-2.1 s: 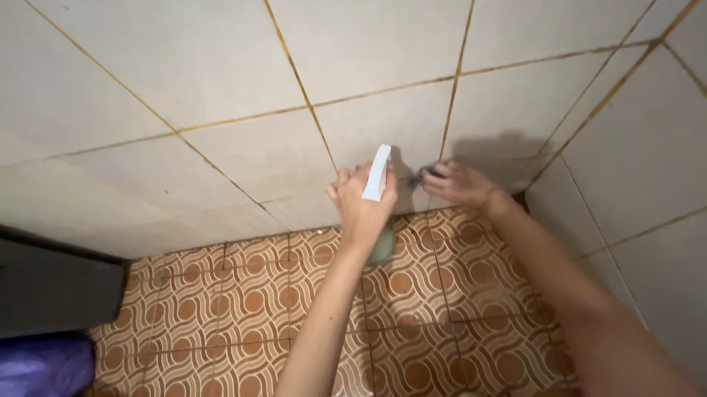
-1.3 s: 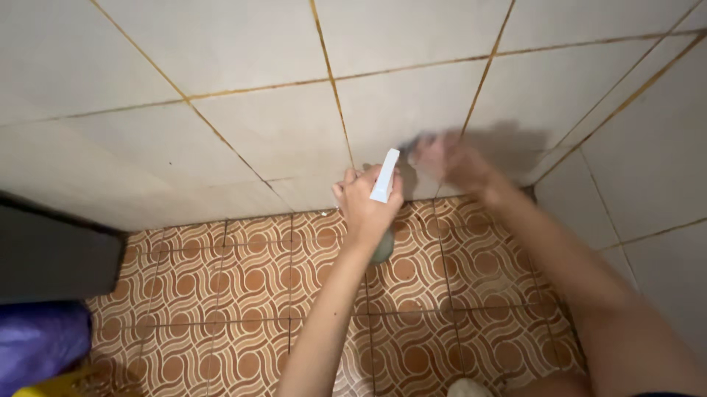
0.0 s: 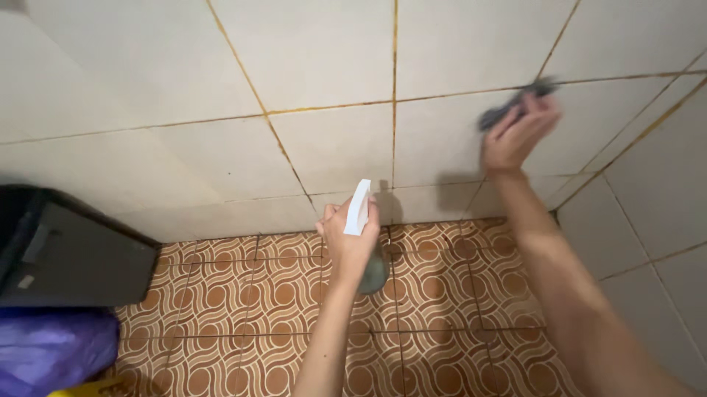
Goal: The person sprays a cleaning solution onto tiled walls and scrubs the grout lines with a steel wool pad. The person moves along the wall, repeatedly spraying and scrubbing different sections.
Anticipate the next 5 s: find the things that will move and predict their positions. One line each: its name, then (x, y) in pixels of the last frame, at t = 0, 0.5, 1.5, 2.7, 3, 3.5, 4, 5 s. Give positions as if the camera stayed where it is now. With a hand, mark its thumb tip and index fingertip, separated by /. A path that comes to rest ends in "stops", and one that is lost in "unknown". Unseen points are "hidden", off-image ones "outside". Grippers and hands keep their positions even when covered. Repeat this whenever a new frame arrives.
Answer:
green spray bottle with white nozzle: (365, 239) (334, 243) (311, 261) (222, 217) (199, 223) (178, 241) (177, 239) (204, 243)
steel wool pad: (517, 105) (440, 102) (342, 189) (458, 152) (313, 84) (246, 138) (209, 141) (265, 192)
left hand: (374, 201)/(372, 199) (339, 205)/(338, 204) (313, 226)/(312, 227) (211, 171)/(213, 177) (186, 180)/(189, 184) (165, 196)/(171, 197) (165, 197)/(171, 193) (206, 206)/(209, 201)
right hand: (513, 106)/(524, 92) (436, 117)/(434, 93) (349, 198)/(336, 195) (454, 166)/(465, 140) (331, 113)/(306, 82) (274, 149)/(244, 140) (234, 155)/(212, 145) (286, 210)/(260, 194)

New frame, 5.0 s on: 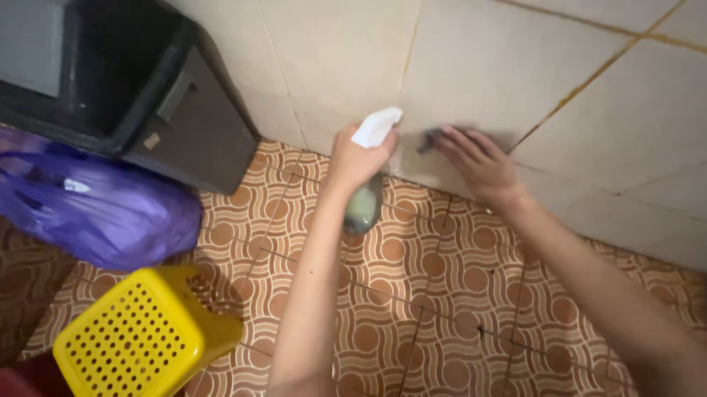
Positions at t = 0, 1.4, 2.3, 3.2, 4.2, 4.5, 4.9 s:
green spray bottle with white nozzle: (368, 175) (373, 178) (382, 173) (381, 188) (449, 198) (459, 220) (477, 235)
steel wool pad: (440, 139) (428, 130) (449, 130) (586, 173) (574, 149) (527, 168) outside
left hand: (395, 133)/(391, 127) (403, 133)/(397, 128) (415, 133)/(408, 132) (417, 148)/(411, 144) (505, 167)/(498, 158) (516, 202)/(509, 194) (535, 220)/(528, 210)
right hand: (452, 170)/(434, 139) (443, 159)/(432, 127) (462, 158)/(451, 129) (599, 201)/(573, 170) (604, 172)/(572, 145) (542, 191)/(527, 162) outside

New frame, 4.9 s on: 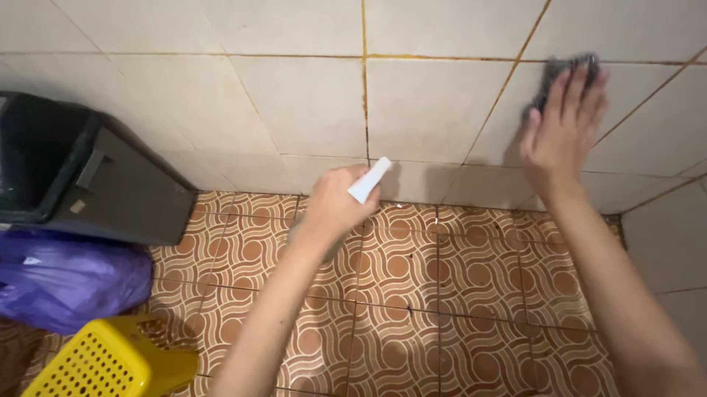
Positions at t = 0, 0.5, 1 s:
green spray bottle with white nozzle: (339, 212) (364, 207) (365, 198)
steel wool pad: (564, 82) (526, 96) (485, 119)
left hand: (377, 187)/(375, 181) (397, 180)/(391, 178) (395, 165)/(383, 166)
right hand: (530, 115)/(564, 75) (511, 121)/(528, 88) (483, 145)/(480, 118)

